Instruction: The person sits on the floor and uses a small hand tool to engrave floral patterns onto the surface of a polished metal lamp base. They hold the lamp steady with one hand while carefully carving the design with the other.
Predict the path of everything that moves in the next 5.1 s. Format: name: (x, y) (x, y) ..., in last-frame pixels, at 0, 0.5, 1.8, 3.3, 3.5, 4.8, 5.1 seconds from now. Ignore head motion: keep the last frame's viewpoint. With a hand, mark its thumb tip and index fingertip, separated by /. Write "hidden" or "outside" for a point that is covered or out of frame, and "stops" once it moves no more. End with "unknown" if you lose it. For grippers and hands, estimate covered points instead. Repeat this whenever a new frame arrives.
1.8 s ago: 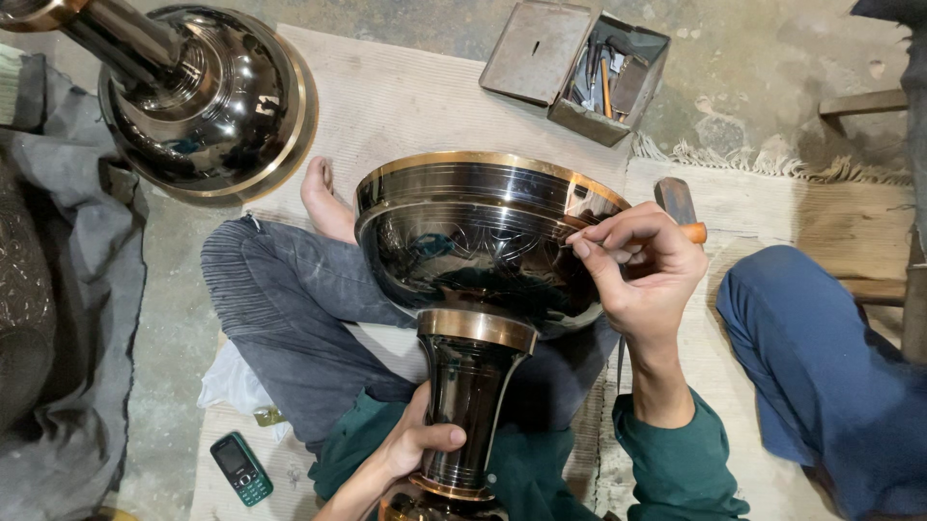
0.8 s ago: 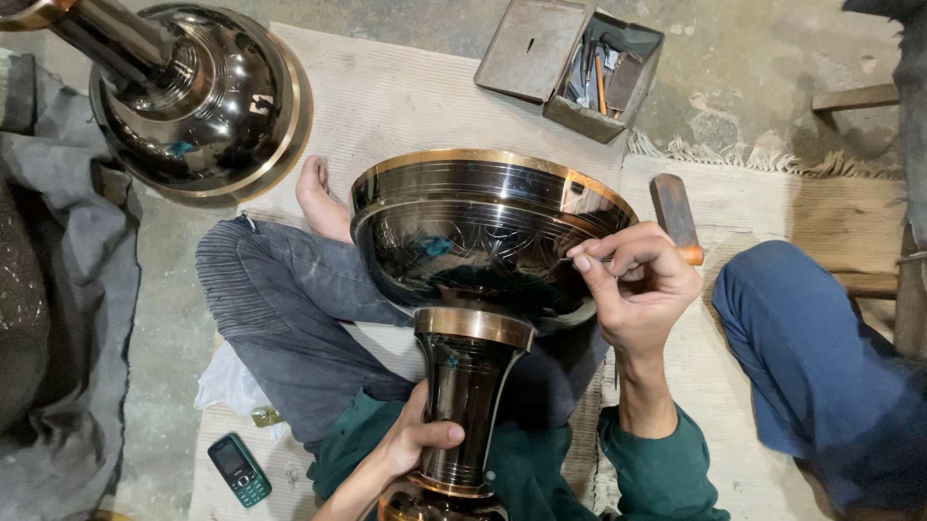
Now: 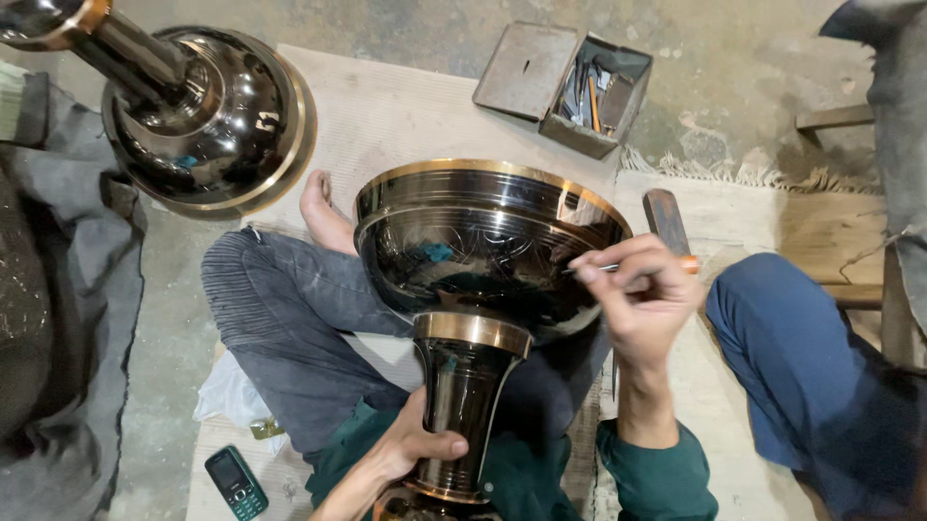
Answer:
black and brass lamp base: (478, 301) (460, 308) (461, 308) (462, 311) (462, 311) (477, 308) (484, 299)
orange-handled engraving tool: (637, 266) (637, 249) (615, 252) (612, 244) (609, 244) (727, 270) (662, 298)
left hand: (458, 443)/(461, 386) (403, 453)/(438, 406) (410, 451)/(440, 404) (410, 459)/(437, 396) (410, 460)/(438, 399) (428, 452)/(442, 397) (447, 437)/(464, 401)
right hand: (589, 266)/(617, 283) (580, 268)/(590, 256) (559, 268)/(569, 271) (581, 278)/(586, 286) (581, 280)/(586, 288) (671, 277)/(681, 254) (629, 284)/(643, 255)

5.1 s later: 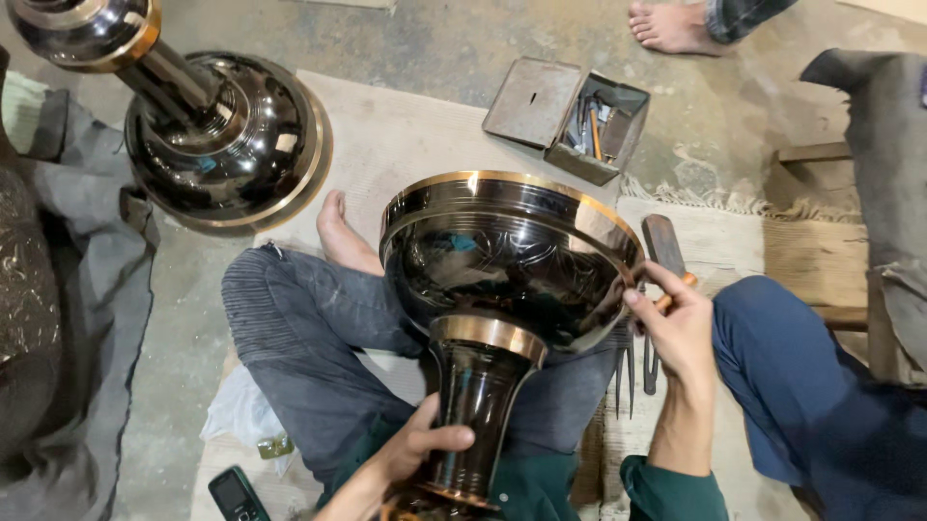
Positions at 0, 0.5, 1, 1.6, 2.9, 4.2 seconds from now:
black and brass lamp base: (495, 304) (489, 312) (487, 308) (487, 346) (472, 259) (454, 229)
orange-handled engraving tool: (660, 304) (650, 302) (648, 298) (672, 287) (522, 407) hidden
left hand: (465, 433)/(475, 402) (432, 413)/(451, 398) (470, 451)/(468, 442) (440, 368)/(440, 324) (497, 185)/(504, 146) (474, 129)/(475, 99)
right hand: (630, 291)/(642, 265) (621, 289)/(627, 270) (622, 283)/(630, 264) (635, 270)/(634, 261) (507, 389)/(502, 388) (489, 350)/(482, 352)

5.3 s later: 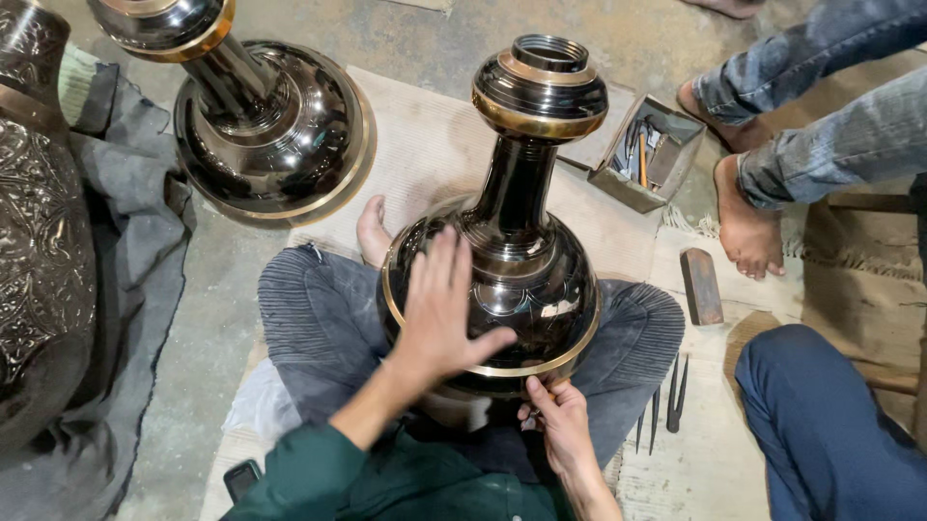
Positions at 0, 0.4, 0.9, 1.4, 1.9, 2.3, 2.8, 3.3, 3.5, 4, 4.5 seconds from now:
black and brass lamp base: (507, 243) (512, 243) (515, 256) (515, 256) (519, 271) stops
orange-handled engraving tool: (536, 411) (566, 414) (597, 420) (636, 409) (621, 356) (567, 322) (563, 326) (566, 325) (568, 327) (570, 327) (581, 360)
left hand: (518, 338)/(467, 244) (559, 397)/(567, 334) (432, 348)/(395, 289) (298, 351)/(292, 344) (448, 371)/(401, 312) (450, 379)/(415, 305) (446, 377)/(416, 306) (448, 376)/(418, 305) stops
right hand: (533, 380)/(529, 387) (540, 408)/(539, 407) (569, 416)/(571, 416) (606, 398)/(610, 390) (583, 359)/(604, 322) (534, 321)/(539, 303) (529, 323)/(539, 308) (534, 323)/(541, 312) (536, 324)/(541, 315) (540, 327)/(547, 319) (544, 363)/(553, 351)

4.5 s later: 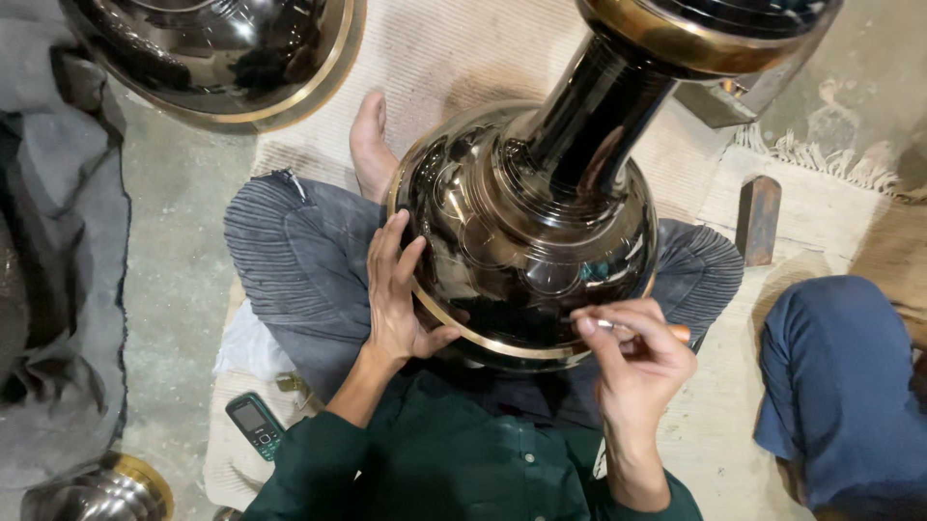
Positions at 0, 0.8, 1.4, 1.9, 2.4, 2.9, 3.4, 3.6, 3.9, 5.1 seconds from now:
orange-handled engraving tool: (632, 327) (617, 284) (617, 288) (620, 284) (629, 304) (613, 277) (619, 280) stops
right hand: (581, 319)/(597, 313) (566, 267)/(577, 262) (568, 276)/(573, 270) (572, 275)/(576, 270) (585, 298)/(602, 295) (566, 265)/(574, 261) (567, 267)/(573, 266) (571, 270)/(572, 266) (568, 271)/(572, 271) (574, 285)/(572, 285)

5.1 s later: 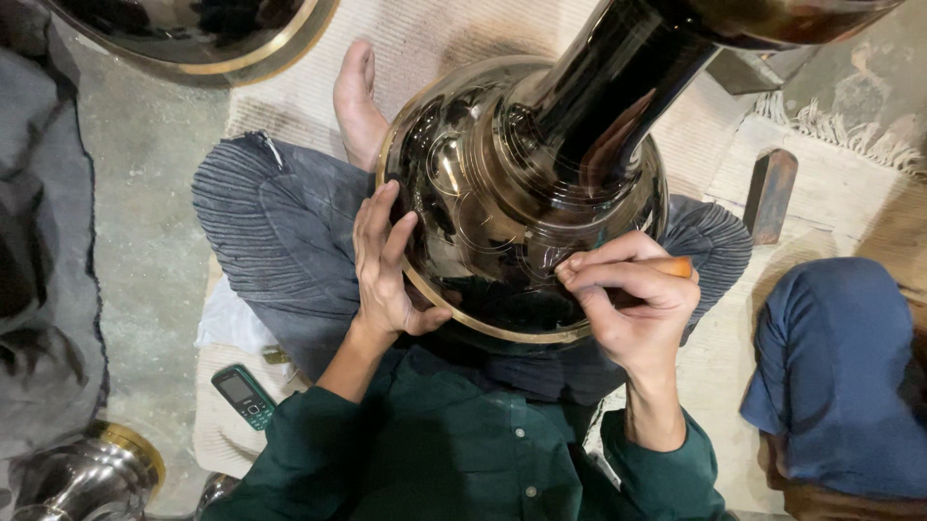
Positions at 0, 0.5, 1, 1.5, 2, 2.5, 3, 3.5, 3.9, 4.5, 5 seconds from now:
orange-handled engraving tool: (627, 269) (637, 260) (639, 261) (640, 268) (641, 271) (638, 278) (634, 287) (632, 291) (631, 297) (628, 301) (662, 277)
right hand: (575, 272)/(574, 273) (579, 258)/(586, 260) (587, 253)/(594, 249) (583, 252)/(593, 257) (582, 253)/(594, 262) (578, 262)/(590, 273) (576, 269)/(587, 278) (575, 270)/(585, 282) (572, 275)/(582, 287) (571, 280)/(577, 291) (608, 268)/(618, 275)

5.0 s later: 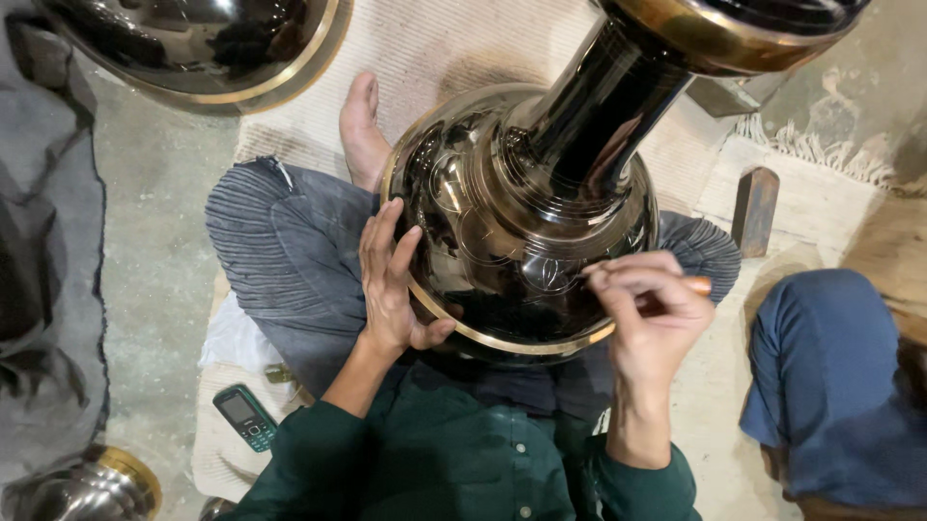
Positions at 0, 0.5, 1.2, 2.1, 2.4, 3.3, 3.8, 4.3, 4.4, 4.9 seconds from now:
black and brass lamp base: (562, 168) (557, 171) (543, 165) (543, 165) (538, 161) (546, 162) stops
orange-handled engraving tool: (645, 279) (641, 266) (636, 333) (592, 244) (581, 233) (579, 237) (585, 241) (589, 249) stops
left hand: (458, 317)/(410, 228) (458, 319)/(411, 229) outside/(543, 501) outside/(456, 422) (436, 314)/(387, 230) (444, 322)/(390, 235) stops
right hand: (594, 273)/(603, 278) (596, 267)/(607, 262) (593, 334)/(603, 333) (547, 250)/(547, 241) (532, 240)/(533, 232) (533, 241)/(535, 246) (535, 246)/(541, 256) (535, 251)/(543, 262) stops

